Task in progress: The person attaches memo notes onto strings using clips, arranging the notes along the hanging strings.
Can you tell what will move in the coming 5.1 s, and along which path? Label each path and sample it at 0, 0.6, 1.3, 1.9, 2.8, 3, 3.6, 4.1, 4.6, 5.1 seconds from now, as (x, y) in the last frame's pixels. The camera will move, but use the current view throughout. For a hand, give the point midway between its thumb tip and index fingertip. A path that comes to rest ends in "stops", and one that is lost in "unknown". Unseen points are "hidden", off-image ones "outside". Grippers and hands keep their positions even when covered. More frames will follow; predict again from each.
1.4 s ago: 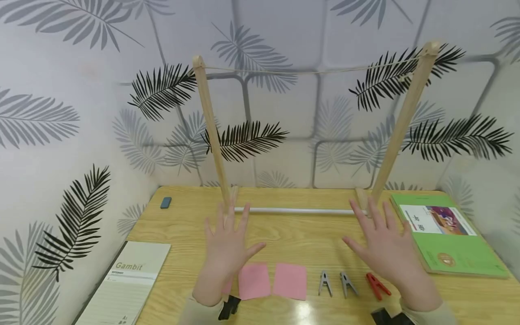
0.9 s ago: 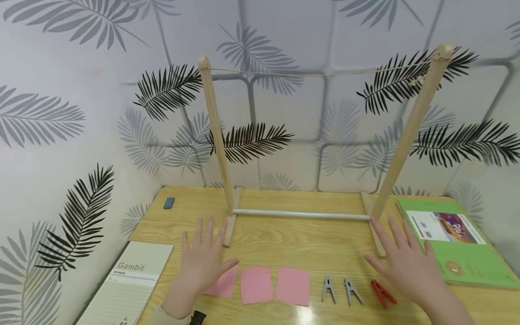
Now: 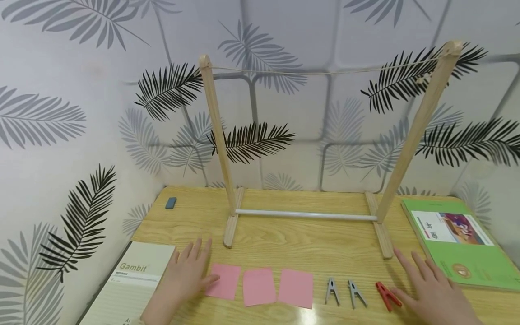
pink memo note: (223, 282) (223, 282) (224, 281) (222, 281) (219, 278) (219, 274) (219, 263) (224, 253) (231, 239) (241, 224)
red clip: (386, 294) (386, 294) (386, 294) (389, 297) (390, 293) (392, 287) (391, 264) (389, 252) (379, 230) (364, 203)
left hand: (221, 250) (220, 261) (224, 266) (220, 268) (218, 265) (216, 262) (218, 250) (221, 240) (228, 227) (236, 214)
right hand: (380, 258) (385, 277) (383, 284) (385, 285) (382, 287) (384, 281) (386, 260) (383, 249) (374, 226) (360, 202)

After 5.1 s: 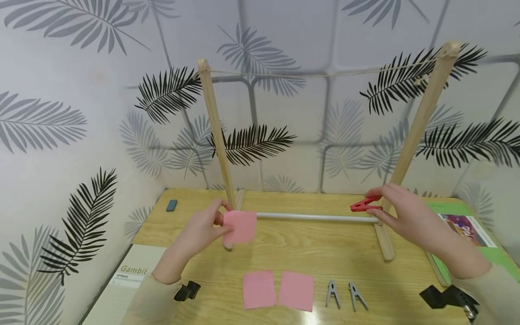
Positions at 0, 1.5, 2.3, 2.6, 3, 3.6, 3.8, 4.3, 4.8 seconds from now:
pink memo note: (240, 227) (253, 192) (255, 180) (255, 175) (256, 161) (259, 151) (259, 148) (256, 140) (254, 130)
red clip: (364, 205) (325, 147) (315, 118) (310, 110) (302, 93) (292, 73) (288, 70) (278, 64) (276, 60)
left hand: (236, 216) (246, 186) (249, 172) (249, 168) (249, 157) (253, 147) (253, 144) (249, 134) (248, 128)
right hand: (360, 204) (326, 147) (315, 118) (311, 110) (303, 95) (290, 75) (287, 72) (275, 67) (273, 62)

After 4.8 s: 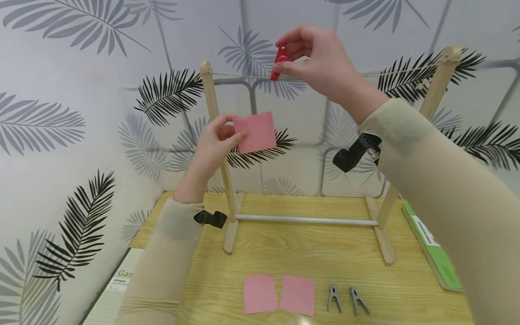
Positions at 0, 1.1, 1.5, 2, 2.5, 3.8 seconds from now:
pink memo note: (255, 133) (254, 118) (254, 116) (255, 115) (256, 114) (257, 109)
red clip: (279, 63) (264, 63) (261, 66) (257, 74) (255, 80) (256, 79)
left hand: (249, 131) (250, 115) stops
right hand: (276, 66) (263, 65) (260, 66) (255, 73) (252, 78) (257, 74)

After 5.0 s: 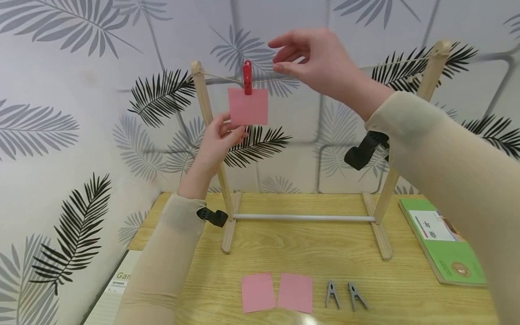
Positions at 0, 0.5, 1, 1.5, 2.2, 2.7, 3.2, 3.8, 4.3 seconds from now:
left hand: (245, 123) (247, 140) (248, 153) (251, 172) (254, 195) (258, 212) (258, 227) (259, 241) (260, 251)
right hand: (273, 67) (283, 95) (300, 125) (313, 151) (323, 183) (328, 201) (333, 223) (337, 237) (340, 251)

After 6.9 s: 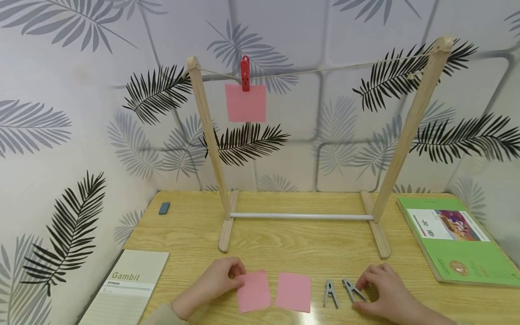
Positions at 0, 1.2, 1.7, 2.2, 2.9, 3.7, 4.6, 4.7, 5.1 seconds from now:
pink memo note: (253, 291) (254, 273) (256, 267) (263, 256) (272, 229) (276, 211) (285, 191) (287, 189) (289, 181)
gray clip: (352, 289) (356, 276) (361, 262) (364, 241) (363, 218) (355, 187) (342, 163) (341, 159) (342, 147)
left hand: (248, 270) (245, 260) (246, 254) (252, 245) (258, 227) (263, 212) (272, 194) (273, 192) (275, 185)
right hand: (347, 287) (354, 272) (359, 259) (362, 239) (363, 215) (356, 184) (345, 161) (344, 156) (342, 140)

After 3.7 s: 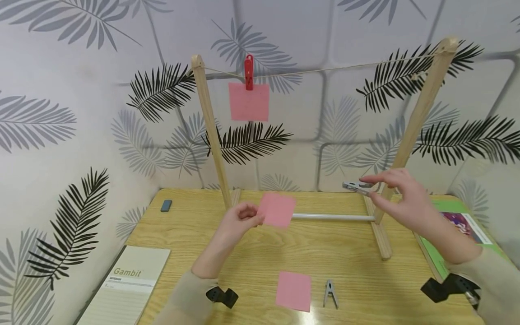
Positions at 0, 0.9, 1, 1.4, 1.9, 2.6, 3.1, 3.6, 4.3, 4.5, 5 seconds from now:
pink memo note: (277, 210) (286, 191) (288, 188) (291, 181) (293, 171) (301, 154) (304, 141) (308, 128) (307, 118) stops
gray clip: (357, 188) (343, 164) (342, 160) (344, 148) (342, 125) (332, 96) (327, 74) (324, 61) (317, 55) (316, 61) (313, 73)
left hand: (264, 211) (273, 193) (274, 191) (277, 185) (280, 176) (286, 162) (289, 151) (293, 140) (292, 130) stops
right hand: (357, 185) (346, 162) (346, 157) (344, 140) (342, 116) (336, 87) (331, 65) (327, 51) (319, 46) (318, 51) (315, 64)

